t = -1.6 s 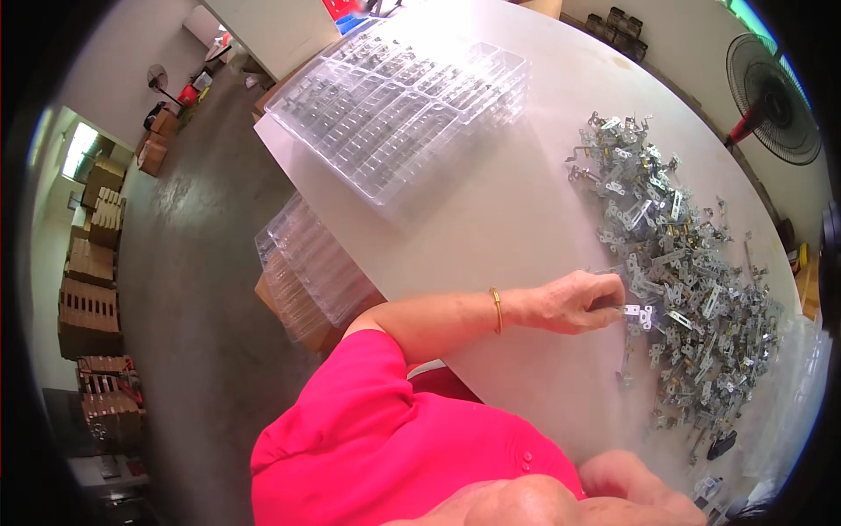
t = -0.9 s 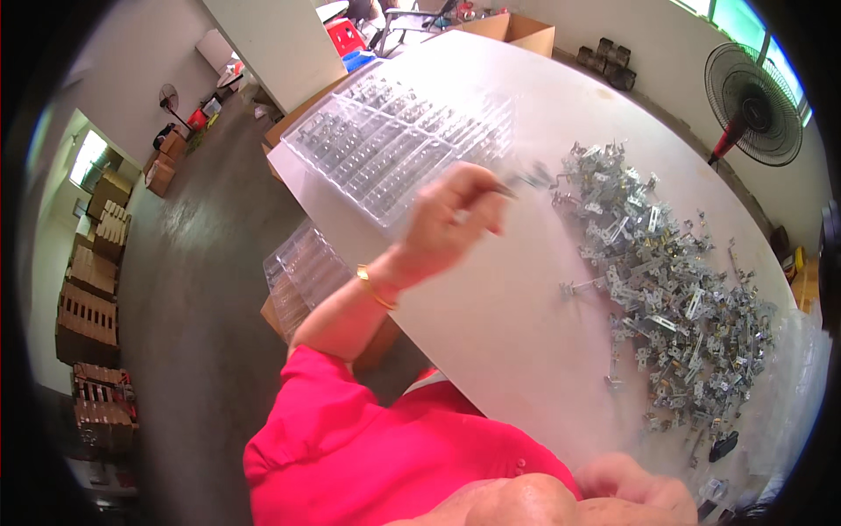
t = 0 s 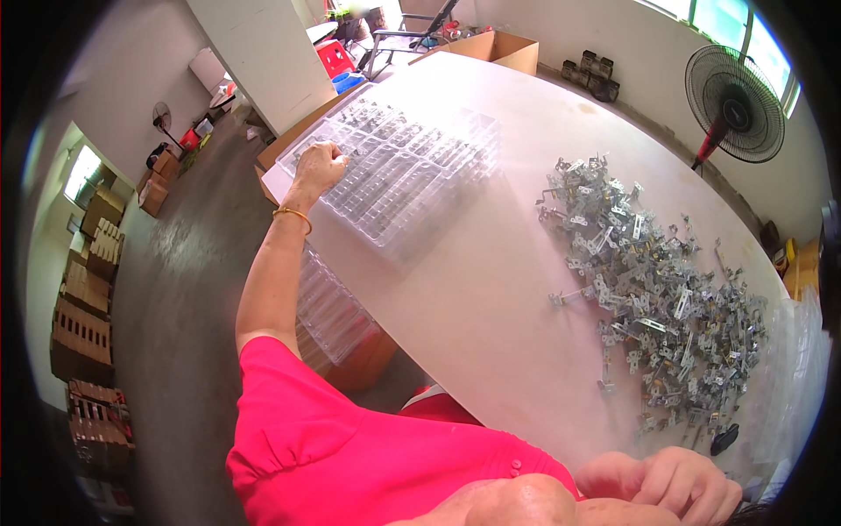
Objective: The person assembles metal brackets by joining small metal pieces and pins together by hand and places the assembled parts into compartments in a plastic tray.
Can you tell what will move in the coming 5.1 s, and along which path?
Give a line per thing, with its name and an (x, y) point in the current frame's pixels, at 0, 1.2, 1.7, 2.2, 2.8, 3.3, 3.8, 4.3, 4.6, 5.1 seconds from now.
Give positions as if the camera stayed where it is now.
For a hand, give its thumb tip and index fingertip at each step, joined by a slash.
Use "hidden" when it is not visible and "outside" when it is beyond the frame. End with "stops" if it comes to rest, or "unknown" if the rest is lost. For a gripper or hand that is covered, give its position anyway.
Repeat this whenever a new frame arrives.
slotted metal bracket: (569, 297) (569, 297) (569, 297) (562, 286) (573, 283) (598, 250) (634, 252) (632, 266) (632, 264) (645, 284)
left hand: (347, 159)/(338, 161) (401, 164)/(395, 158) (560, 322)/(561, 318) (565, 292)/(560, 282) (567, 286)/(567, 281) (596, 270)/(586, 266) (627, 271)/(630, 253) (627, 279)/(631, 253) (625, 277)/(640, 252) (627, 283)/(648, 271)
right hand: outside (724, 516)/outside unknown

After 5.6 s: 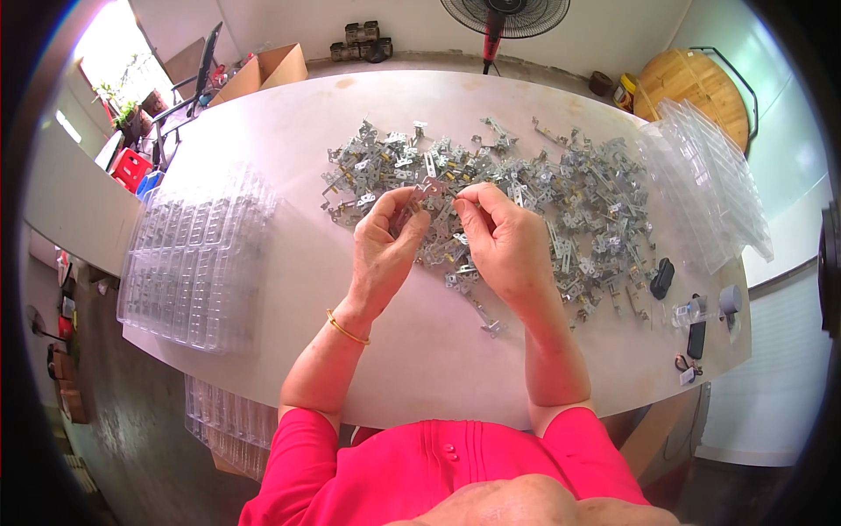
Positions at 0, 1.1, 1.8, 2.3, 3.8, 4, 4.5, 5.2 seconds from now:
slotted metal bracket: (420, 197) (451, 216) (436, 219) (436, 197) (425, 211) (438, 220) (403, 221) (440, 217)
thin metal pin tool: (452, 196) (460, 199) (450, 208) (485, 174) (436, 208) (437, 200) (443, 192) (445, 201)
left hand: (427, 214)/(423, 193) (433, 229)/(443, 202) (446, 235)/(447, 209) (425, 212)/(432, 174) (431, 218)/(424, 227) (441, 223)/(432, 233) (406, 199)/(413, 220) (431, 221)/(429, 230)
right hand: (463, 205)/(467, 206) (474, 200)/(460, 211) (460, 215)/(461, 213) (494, 173)/(482, 181) (452, 212)/(452, 204) (452, 204)/(451, 196) (455, 202)/(459, 199) (463, 206)/(453, 205)

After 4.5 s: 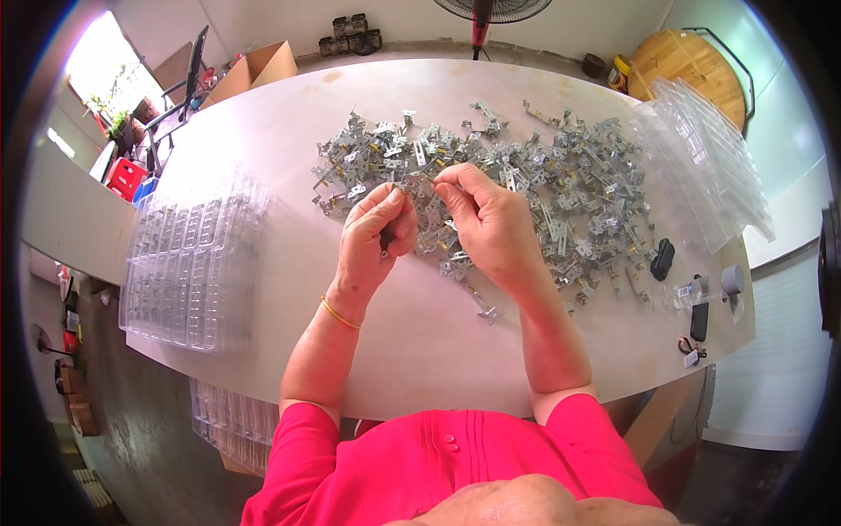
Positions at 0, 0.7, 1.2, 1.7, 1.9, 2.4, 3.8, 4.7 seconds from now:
slotted metal bracket: (392, 210) (429, 204) (443, 218) (428, 205) (438, 201) (421, 198) (425, 222) (139, 239)
thin metal pin tool: (430, 179) (433, 187) (435, 177) (444, 173) (452, 164) (433, 190) (448, 171) (335, 372)
left hand: (394, 188)/(402, 209) (421, 209)/(419, 218) (441, 225)/(430, 227) (430, 213)/(421, 200) (430, 220)/(437, 212) (425, 209)/(419, 197) (426, 249)/(412, 235) (143, 253)/(142, 253)
right hand: (443, 188)/(447, 185) (452, 192)/(442, 192) (440, 189)/(440, 187) (448, 184)/(445, 188) (456, 175)/(453, 177) (444, 197)/(453, 200) (454, 182)/(450, 179) (345, 369)/(341, 367)

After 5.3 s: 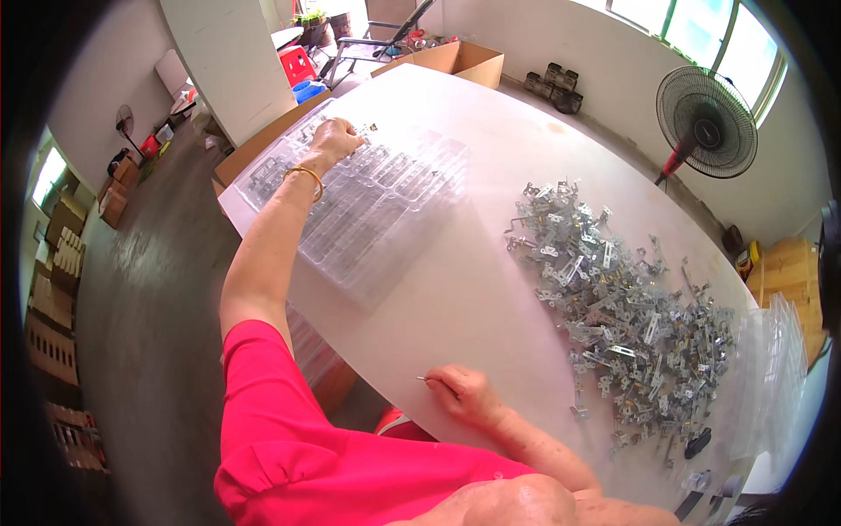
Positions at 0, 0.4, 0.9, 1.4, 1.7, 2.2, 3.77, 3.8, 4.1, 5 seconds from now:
slotted metal bracket: hidden hidden hidden hidden hidden (562, 189) (554, 165) (558, 168) (562, 221) (627, 315)
thin metal pin tool: (423, 379) (421, 379) (420, 379) (417, 379) (412, 378) (406, 377) (406, 379) (408, 380) (449, 375) (649, 301)
left hand: (362, 143)/(352, 140) (366, 146)/(357, 145) (362, 147)/(358, 140) (355, 143)/(356, 141) (417, 135)/(410, 129) (567, 180)/(550, 174) (539, 150)/(537, 155) (543, 153)/(543, 158) (557, 189)/(561, 200) (625, 308)/(625, 302)
right hand: (432, 383)/(431, 378) (431, 385)/(430, 379) (432, 384)/(429, 379) (429, 385)/(427, 379) (424, 384)/(422, 378) (417, 383)/(415, 377) (416, 384)/(414, 379) (418, 383)/(415, 378) (468, 379)/(464, 372) (646, 312)/(652, 308)

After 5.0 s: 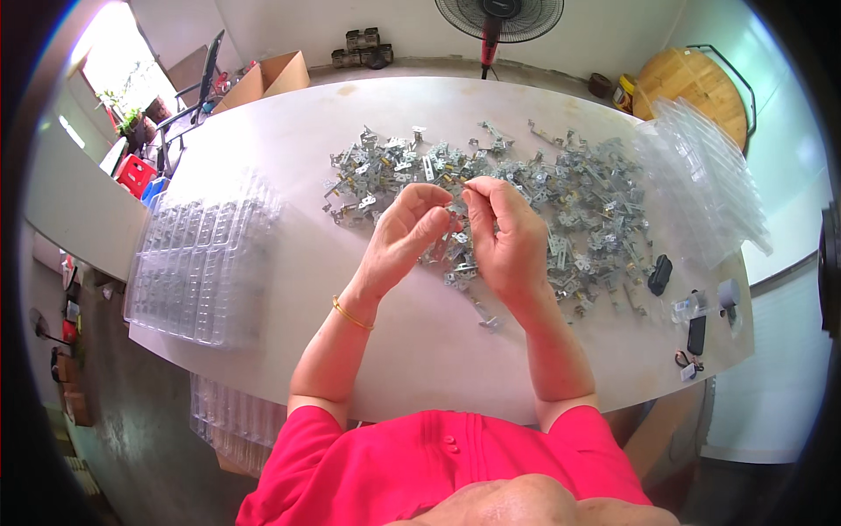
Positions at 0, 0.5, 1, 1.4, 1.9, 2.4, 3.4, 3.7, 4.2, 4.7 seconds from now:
slotted metal bracket: (451, 213) (424, 220) (420, 221) (419, 220) (436, 211) (440, 225) (414, 211) (415, 212) (433, 226) (442, 213)
thin metal pin tool: (463, 185) (464, 189) (446, 202) (441, 203) (444, 205) (442, 206) (443, 201) (441, 208) (444, 213) (456, 195)
left hand: (441, 208)/(449, 201) (416, 199)/(444, 205) (410, 196)/(441, 211) (411, 196)/(433, 211) (434, 207)/(440, 207) (443, 222)/(443, 219) (402, 191)/(421, 200) (405, 195)/(421, 197) (433, 213)/(436, 187) (437, 218)/(447, 202)
right hand: (467, 198)/(470, 189) (476, 197)/(478, 191) (458, 210)/(461, 209) (457, 214)/(460, 212) (448, 219)/(453, 211) (451, 214)/(455, 207) (454, 212)/(460, 212) (453, 214)/(457, 212) (462, 218)/(445, 221) (464, 209)/(466, 207)

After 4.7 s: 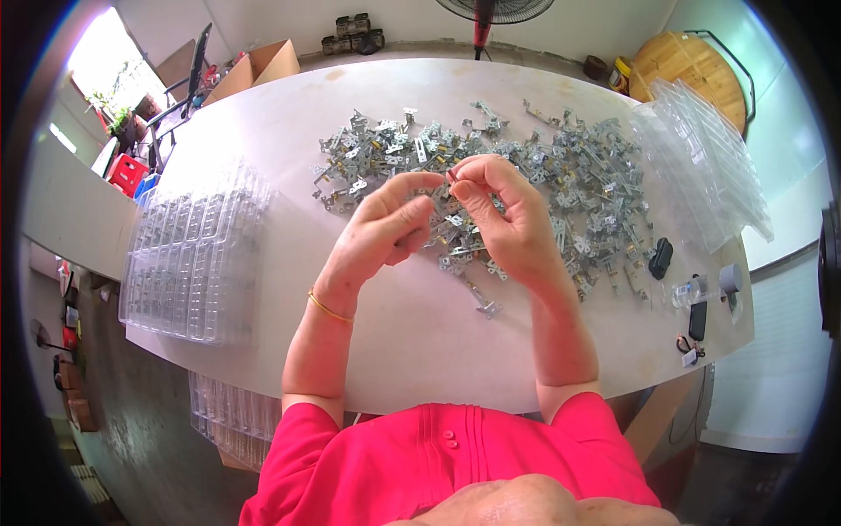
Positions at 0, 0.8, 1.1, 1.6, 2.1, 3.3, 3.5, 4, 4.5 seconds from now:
slotted metal bracket: (435, 195) (429, 178) (392, 169) (412, 187) (418, 187) (404, 194) (406, 194) (440, 203) (446, 203)
thin metal pin tool: (449, 175) (476, 153) (456, 164) (425, 188) (431, 190) (438, 182) (439, 183) (436, 184) (447, 172)
left hand: (430, 200)/(440, 183) (404, 188)/(423, 147) (392, 178)/(420, 175) (412, 183)/(425, 199) (413, 190)/(410, 204) (403, 180)/(419, 201) (407, 182)/(420, 205) (431, 208)/(425, 211) (442, 212)/(434, 214)
right hand: (458, 189)/(460, 187) (480, 162)/(468, 165) (461, 172)/(455, 179) (441, 199)/(443, 198) (442, 199)/(450, 198) (448, 192)/(454, 193) (449, 192)/(456, 194) (460, 195)/(447, 190) (452, 184)/(453, 181)

